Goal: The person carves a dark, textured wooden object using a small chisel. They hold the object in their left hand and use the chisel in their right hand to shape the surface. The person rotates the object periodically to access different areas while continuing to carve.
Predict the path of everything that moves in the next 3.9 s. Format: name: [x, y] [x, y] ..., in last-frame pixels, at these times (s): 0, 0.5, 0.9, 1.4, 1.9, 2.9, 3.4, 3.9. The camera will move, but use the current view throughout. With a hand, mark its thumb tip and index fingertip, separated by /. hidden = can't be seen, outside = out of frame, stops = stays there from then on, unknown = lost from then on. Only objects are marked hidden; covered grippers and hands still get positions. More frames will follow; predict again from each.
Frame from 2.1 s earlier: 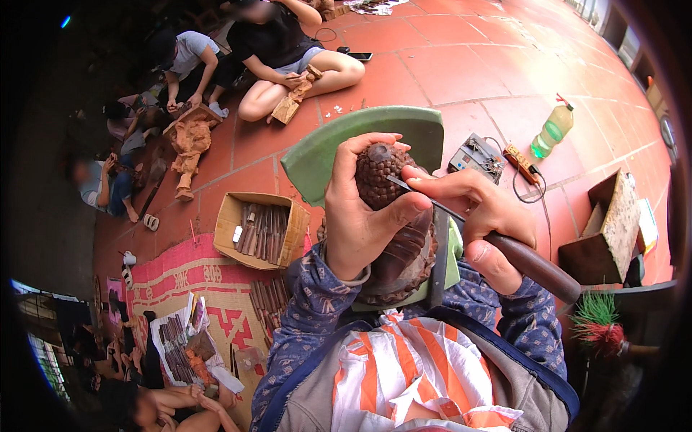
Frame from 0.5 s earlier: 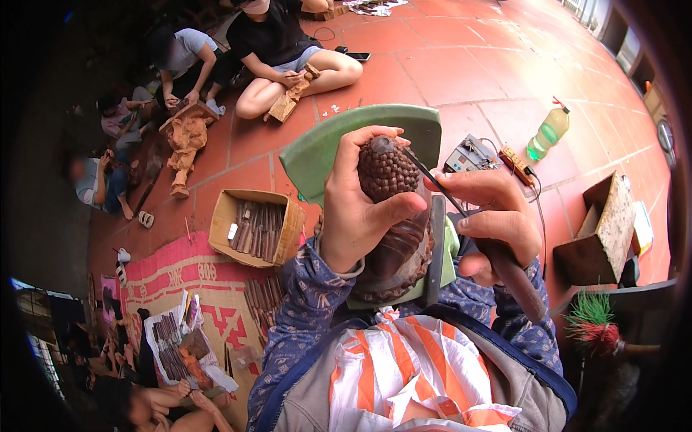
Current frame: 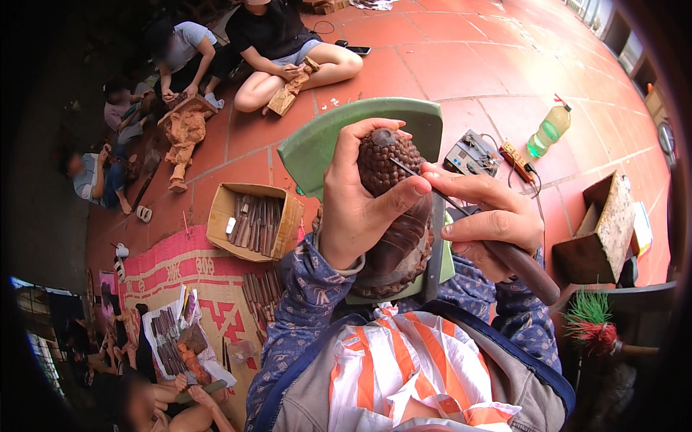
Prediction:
dark wooden Buddha statue: [396, 221] [401, 223] [401, 222] [396, 223] [402, 223] [370, 202] [376, 206] [382, 221]
small chisel with dark wooden handle: [481, 230] [493, 192] [489, 215] [484, 226] [496, 175] [442, 283] [443, 274] [411, 271]
left hand: [433, 186]/[391, 124] [438, 184]/[391, 124] [437, 187]/[392, 125] [437, 190]/[391, 125] [445, 186]/[392, 124] [386, 226]/[371, 208] [405, 259]/[392, 98] [397, 225]/[409, 120]
right hand: [451, 254]/[445, 231] [487, 223]/[468, 216] [472, 243]/[461, 233] [464, 262]/[459, 238] [499, 207]/[485, 207] [487, 337]/[421, 280] [398, 300]/[415, 270] [380, 272]/[401, 263]

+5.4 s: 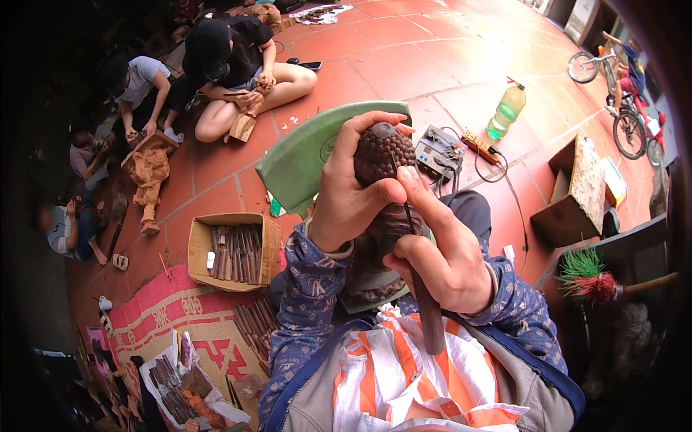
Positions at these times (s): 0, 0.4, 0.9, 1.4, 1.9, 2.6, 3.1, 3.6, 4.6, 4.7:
small chisel with dark wooden handle: [415, 248] [413, 254] [417, 259] [439, 261] [451, 255] [477, 233] [478, 228] [441, 261] [441, 244] [432, 246]
left hand: [407, 206]/[389, 116] [408, 204]/[389, 116] [412, 195]/[388, 117] [416, 213]/[387, 119] [421, 200]/[387, 117] [427, 196]/[391, 119] [423, 206]/[385, 117] [413, 211]/[384, 119] [417, 213]/[378, 119] [416, 211]/[375, 118]
right hand: [393, 260]/[412, 246] [387, 263]/[409, 250] [387, 269]/[414, 253] [402, 279]/[424, 259] [408, 272]/[432, 254] [452, 273]/[464, 241] [450, 274]/[449, 230] [407, 269]/[428, 253] [413, 268]/[431, 241] [402, 264]/[423, 239]

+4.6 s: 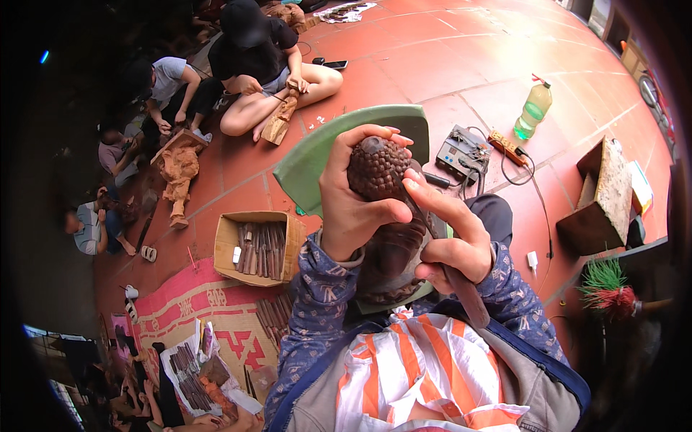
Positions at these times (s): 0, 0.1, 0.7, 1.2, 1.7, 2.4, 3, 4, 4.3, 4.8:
small chisel with dark wooden handle: [441, 254] [433, 255] [443, 245] [438, 243] [435, 248] [433, 260] [442, 251] [454, 240] [445, 252] [424, 242]
left hand: [410, 224]/[379, 128] [409, 222]/[376, 127] [423, 209]/[378, 131] [417, 210]/[374, 129] [414, 217]/[377, 131] [403, 230]/[375, 127] [412, 209]/[374, 128] [356, 191]/[374, 126] [406, 230]/[373, 121] [401, 222]/[372, 122]
right hand: [411, 277]/[431, 250] [402, 271]/[424, 248] [413, 257]/[433, 235] [409, 256]/[429, 236] [409, 258]/[425, 237] [403, 275]/[423, 256] [411, 273]/[427, 250] [432, 274]/[436, 239] [417, 279]/[415, 262] [417, 283]/[417, 258]

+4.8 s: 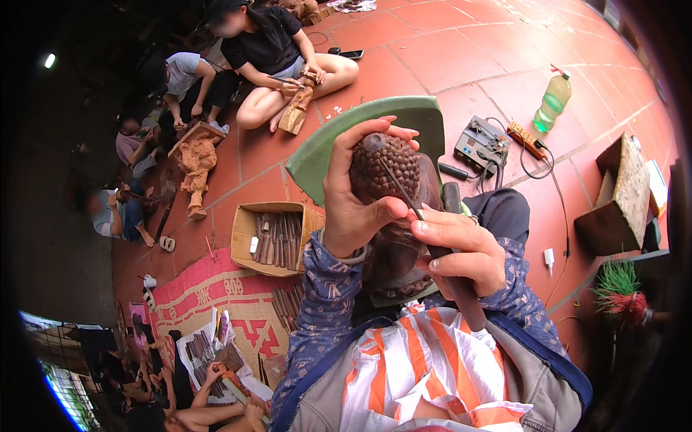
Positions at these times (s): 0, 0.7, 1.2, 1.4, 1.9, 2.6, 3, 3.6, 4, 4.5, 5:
dark wooden Buddha statue: [394, 228] [392, 227] [390, 226] [390, 225] [393, 225] [394, 224] [396, 227] [397, 224] [398, 212] [398, 212] [406, 208]
small chisel with dark wooden handle: [432, 242] [423, 249] [422, 248] [421, 247] [422, 251] [426, 256] [433, 262] [532, 264] [489, 288] [515, 196] [499, 151]
left hand: [406, 223]/[380, 116] [401, 218]/[378, 115] [404, 209]/[381, 119] [403, 208]/[382, 120] [403, 210]/[381, 118] [402, 206]/[381, 120] [403, 209]/[383, 121] [390, 232]/[349, 111] [404, 266]/[408, 251] [420, 229]/[349, 180] [435, 203]/[356, 131]
right hand: [424, 283]/[423, 258] [407, 284]/[401, 265] [405, 272]/[400, 258] [405, 273]/[400, 260] [407, 287]/[404, 272] [412, 294]/[413, 277] [412, 303]/[421, 286] [476, 324]/[486, 263] [470, 324]/[457, 270] [464, 197]/[486, 188] [457, 147]/[480, 143]

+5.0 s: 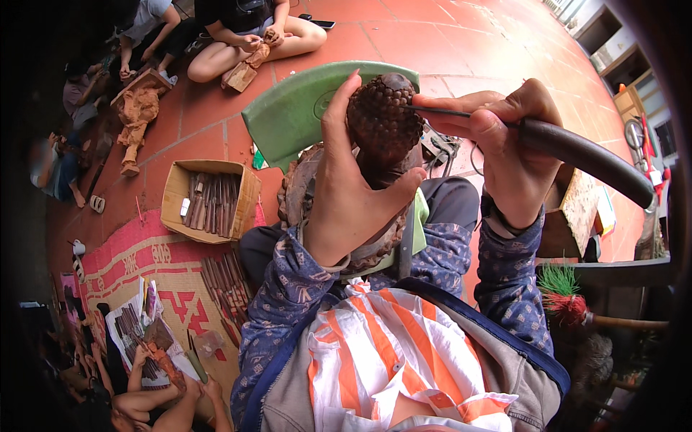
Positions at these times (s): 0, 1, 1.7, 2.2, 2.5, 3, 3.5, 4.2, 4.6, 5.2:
small chisel with dark wooden handle: [519, 127] [525, 104] [533, 129] [493, 179] [488, 187] [486, 190] [490, 159] [488, 185] [505, 165] [505, 162]
right hand: [480, 112]/[497, 116] [470, 99]/[500, 102] [470, 128]/[495, 122] [451, 150]/[484, 152] [444, 156]/[476, 157] [440, 158]/[469, 164] [449, 143]/[471, 148] [439, 156]/[469, 161] [473, 140]/[476, 135] [470, 141]/[483, 136]

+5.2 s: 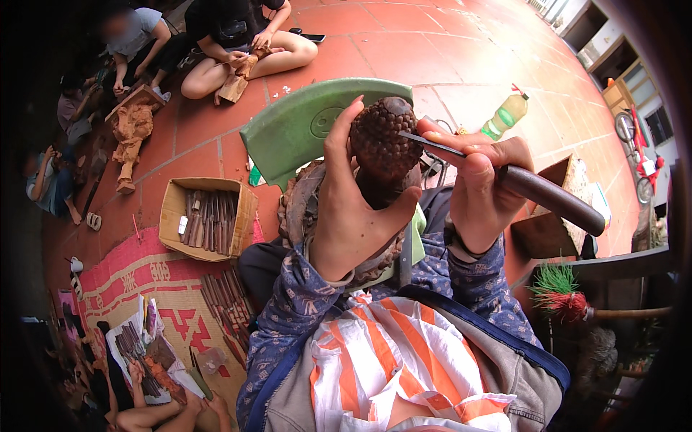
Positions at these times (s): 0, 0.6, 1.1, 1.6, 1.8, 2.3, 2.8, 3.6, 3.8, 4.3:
small chisel with dark wooden handle: [501, 175] [494, 179] [490, 196] [501, 181] [496, 198] [469, 224] [464, 225] [485, 206] [470, 222] [498, 157]
right hand: [468, 156]/[479, 151] [460, 165]/[472, 155] [438, 174]/[465, 165] [450, 159]/[471, 156] [433, 169]/[463, 166] [421, 191]/[459, 184] [412, 185]/[442, 185] [444, 182]/[466, 173] [421, 185]/[450, 181] [465, 146]/[478, 150]

